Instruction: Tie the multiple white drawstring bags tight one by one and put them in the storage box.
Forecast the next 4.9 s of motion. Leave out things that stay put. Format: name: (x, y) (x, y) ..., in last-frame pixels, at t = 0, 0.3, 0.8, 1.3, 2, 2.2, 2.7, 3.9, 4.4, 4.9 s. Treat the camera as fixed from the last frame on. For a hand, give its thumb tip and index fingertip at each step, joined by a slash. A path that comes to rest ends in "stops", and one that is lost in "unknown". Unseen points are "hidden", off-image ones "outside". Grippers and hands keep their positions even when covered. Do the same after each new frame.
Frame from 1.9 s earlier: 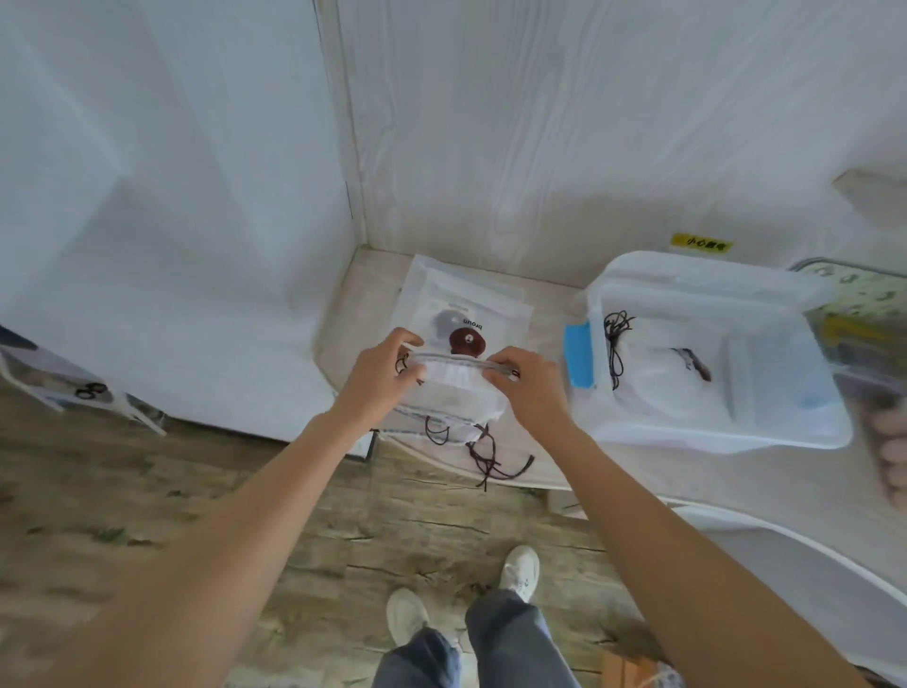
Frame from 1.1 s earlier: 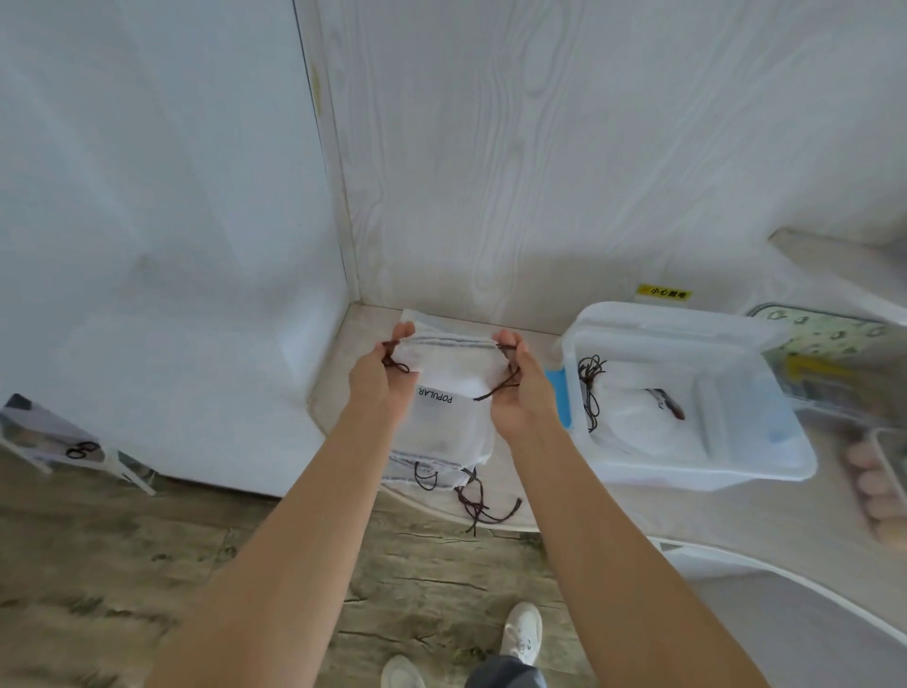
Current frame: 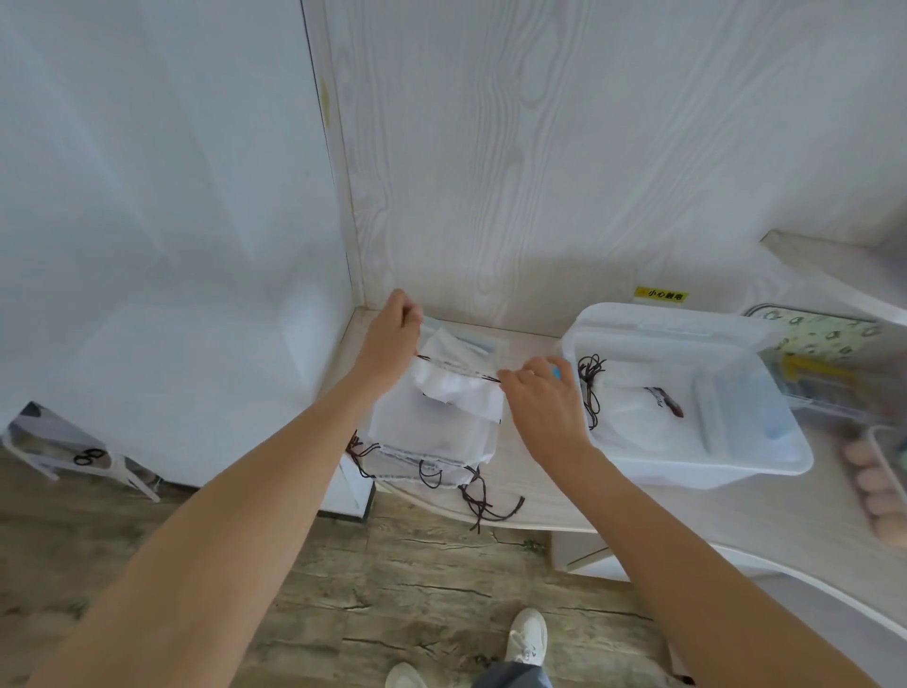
white drawstring bag: (458, 383) (459, 395) (458, 390) (447, 376) (453, 367) (454, 389) (453, 387) (465, 389) (482, 399) (481, 417)
left hand: (408, 313)/(412, 323) (439, 371)/(428, 353) (419, 357)/(406, 364) (416, 343)/(413, 362) (432, 321)/(443, 327) (445, 325)/(458, 337) (461, 338)/(483, 349) (393, 360)/(394, 369) (432, 354)/(429, 367) (468, 302)/(464, 325)
right hand: (540, 438)/(518, 405) (533, 396)/(515, 387) (530, 381)/(522, 400) (480, 367)/(471, 378) (442, 380)/(439, 384) (469, 373)/(464, 369) (463, 379)/(459, 374) (509, 367)/(507, 365) (509, 332)/(500, 340) (480, 366)/(474, 357)

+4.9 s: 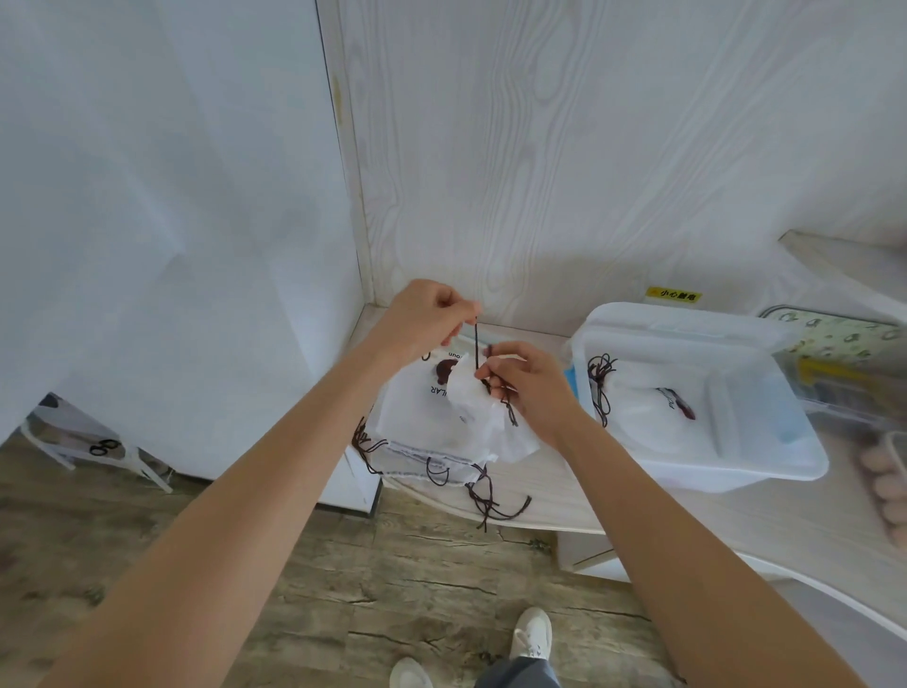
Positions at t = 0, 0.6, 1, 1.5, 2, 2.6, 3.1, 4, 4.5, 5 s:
white drawstring bag: (489, 416) (489, 417) (487, 416) (491, 418) (488, 416) (467, 407) (468, 406) (477, 412) (478, 411) (493, 409)
left hand: (477, 300)/(473, 323) (473, 300)/(476, 302) (468, 351)/(476, 349) (448, 357)/(472, 348) (465, 351)/(476, 349) (455, 346)/(470, 353) (460, 348)/(467, 349) (454, 355)/(454, 347) (416, 360)/(418, 354) (484, 370)/(479, 343)
right hand: (489, 364)/(483, 356) (482, 367)/(473, 373) (478, 367)/(470, 359) (481, 357)/(475, 352) (481, 351)/(476, 345) (471, 363)/(469, 353) (481, 355)/(481, 339) (482, 354)/(474, 357) (515, 360)/(505, 358) (512, 344)/(494, 349)

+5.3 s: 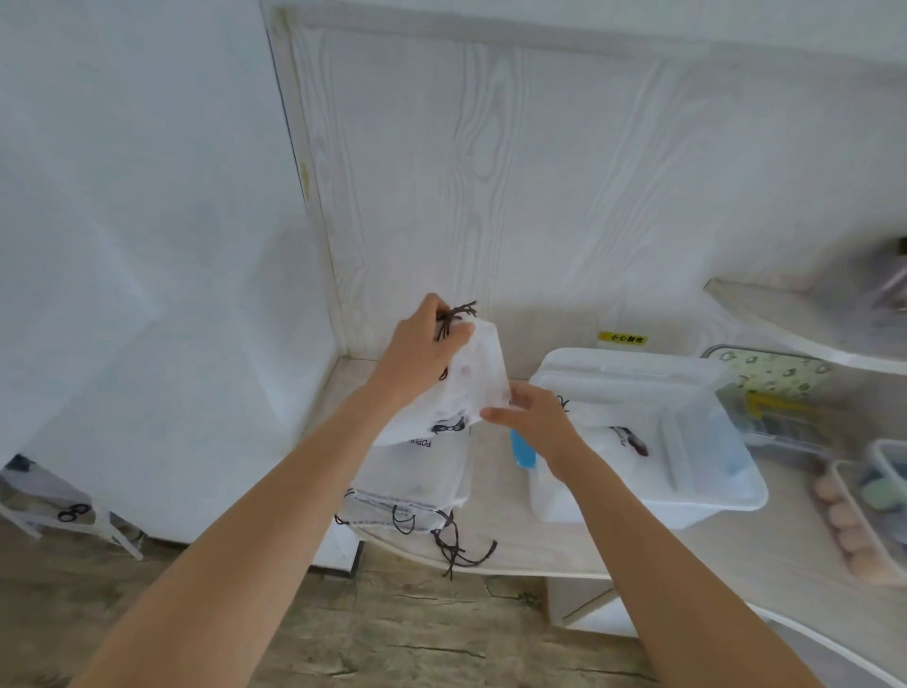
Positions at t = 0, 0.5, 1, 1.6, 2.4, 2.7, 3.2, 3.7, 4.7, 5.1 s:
white drawstring bag: (461, 386) (620, 394) (629, 431) (607, 456) stops
white drawstring bag: (415, 468) (415, 468) (415, 468) (415, 468) (415, 468) (409, 443) (406, 411) (418, 403) (441, 433) (438, 438)
left hand: (468, 319)/(451, 320) (568, 298)/(563, 314) (565, 379)/(538, 386) (591, 438)/(582, 428) (392, 437)/(400, 418) (378, 504)/(382, 458) (365, 389)/(367, 389) (353, 373)/(364, 381) (399, 407)/(391, 413) (399, 404)/(395, 405)
right hand: (481, 410)/(482, 396) (653, 370)/(659, 377) (664, 400)/(657, 383) (600, 454)/(619, 409) (417, 472)/(420, 435) (436, 481)/(433, 476) (454, 409)/(450, 408) (477, 393)/(471, 391) (511, 428)/(488, 414) (479, 416)/(477, 426)

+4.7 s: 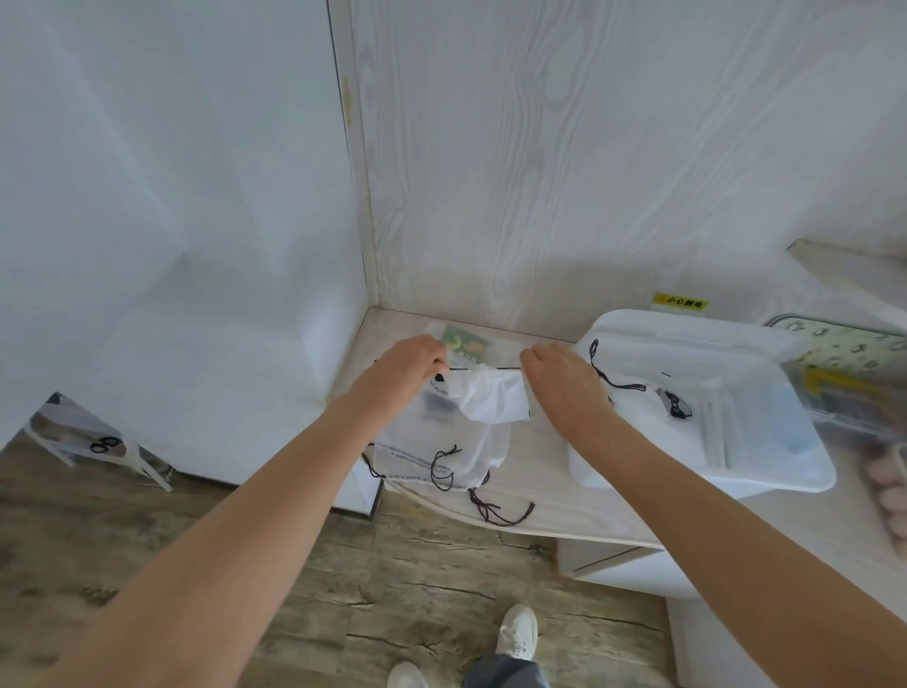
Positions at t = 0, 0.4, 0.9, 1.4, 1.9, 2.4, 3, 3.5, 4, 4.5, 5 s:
white drawstring bag: (486, 393) (484, 398) (476, 421) (487, 404) (478, 415) (470, 405) (468, 399) (466, 396) (466, 410) (467, 416) (469, 417)
left hand: (444, 363)/(434, 370) (445, 361)/(440, 362) (458, 356)/(459, 369) (468, 352)/(492, 361) (469, 358)/(488, 377) (456, 385)/(479, 372) (456, 365)/(448, 378) (412, 379)/(408, 390) (430, 372)/(426, 383) (474, 351)/(456, 366) (465, 305)/(464, 313)
right hand: (563, 392)/(539, 376) (531, 378)/(528, 389) (501, 374)/(492, 379) (468, 388)/(455, 391) (484, 413)/(484, 414) (485, 406)/(480, 407) (486, 391)/(481, 392) (514, 375)/(513, 373) (482, 355)/(470, 361) (471, 368)/(466, 366) (470, 380)/(467, 370)

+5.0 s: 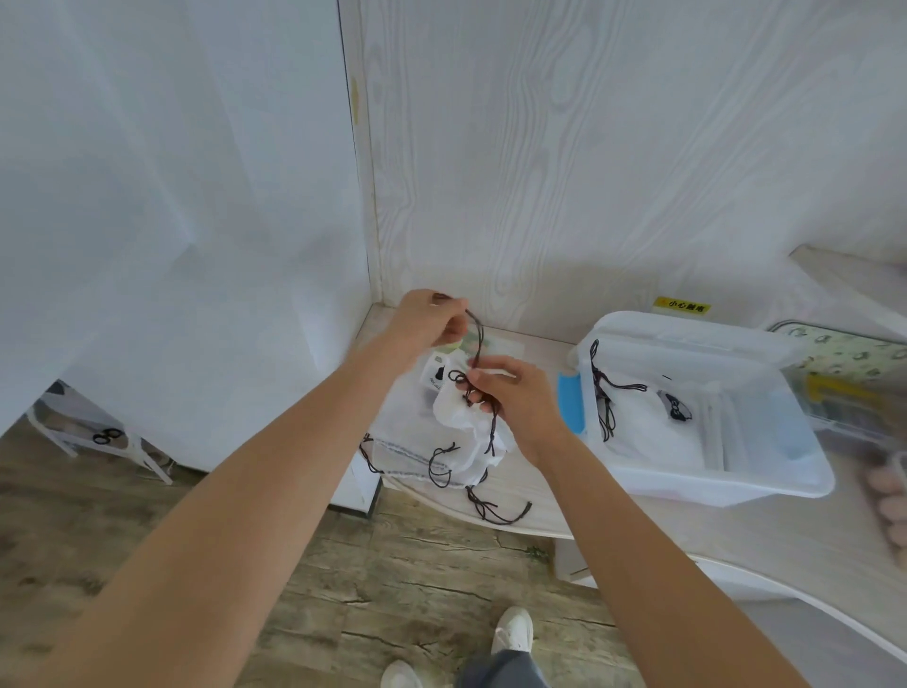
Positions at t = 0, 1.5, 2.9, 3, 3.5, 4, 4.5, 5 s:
white drawstring bag: (468, 414) (473, 423) (472, 411) (476, 408) (484, 417) (502, 391) (685, 371) (671, 403)
left hand: (467, 302)/(465, 311) (459, 369)/(467, 369) (448, 369)/(458, 362) (430, 367)/(441, 363) (456, 393)/(469, 338) (540, 287)/(517, 298) (677, 234)/(670, 267) (611, 365)/(629, 334)
right hand: (469, 376)/(466, 367) (469, 382)/(467, 371) (501, 369)/(499, 371) (519, 374)/(514, 379) (524, 371)/(522, 375) (568, 335)/(557, 333) (708, 357)/(694, 340) (729, 394)/(717, 369)

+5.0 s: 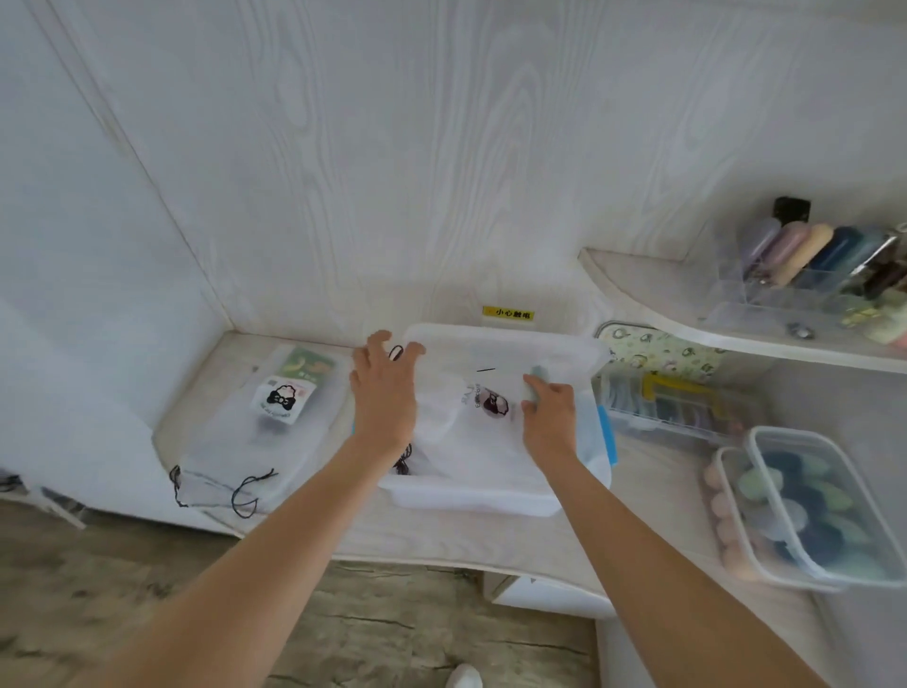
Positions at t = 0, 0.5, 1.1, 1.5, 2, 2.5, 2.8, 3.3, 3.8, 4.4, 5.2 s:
white drawstring bag: (471, 414) (486, 439) stops
white drawstring bag: (255, 433) (255, 433) (255, 433) (255, 433) (245, 423) (230, 387) (225, 378) (243, 393) (243, 391) (217, 401) (222, 430)
left hand: (390, 380)/(415, 347) (433, 414)/(451, 402) (307, 361)/(333, 339) (219, 443)/(247, 422) (198, 460)/(227, 431) (186, 365)/(197, 353) (177, 349)/(183, 350) (185, 346)/(188, 340) (175, 323)/(173, 318) (169, 320)/(175, 321) (209, 390)/(225, 413)
right hand: (531, 400)/(527, 375) (546, 431)/(529, 388) (368, 371)/(359, 353) (244, 463)/(259, 431) (254, 435)/(258, 443) (263, 384)/(254, 375) (271, 361)/(261, 359) (271, 383)/(269, 384) (329, 419)/(304, 430) (236, 417)/(228, 432) (206, 397)/(187, 410)

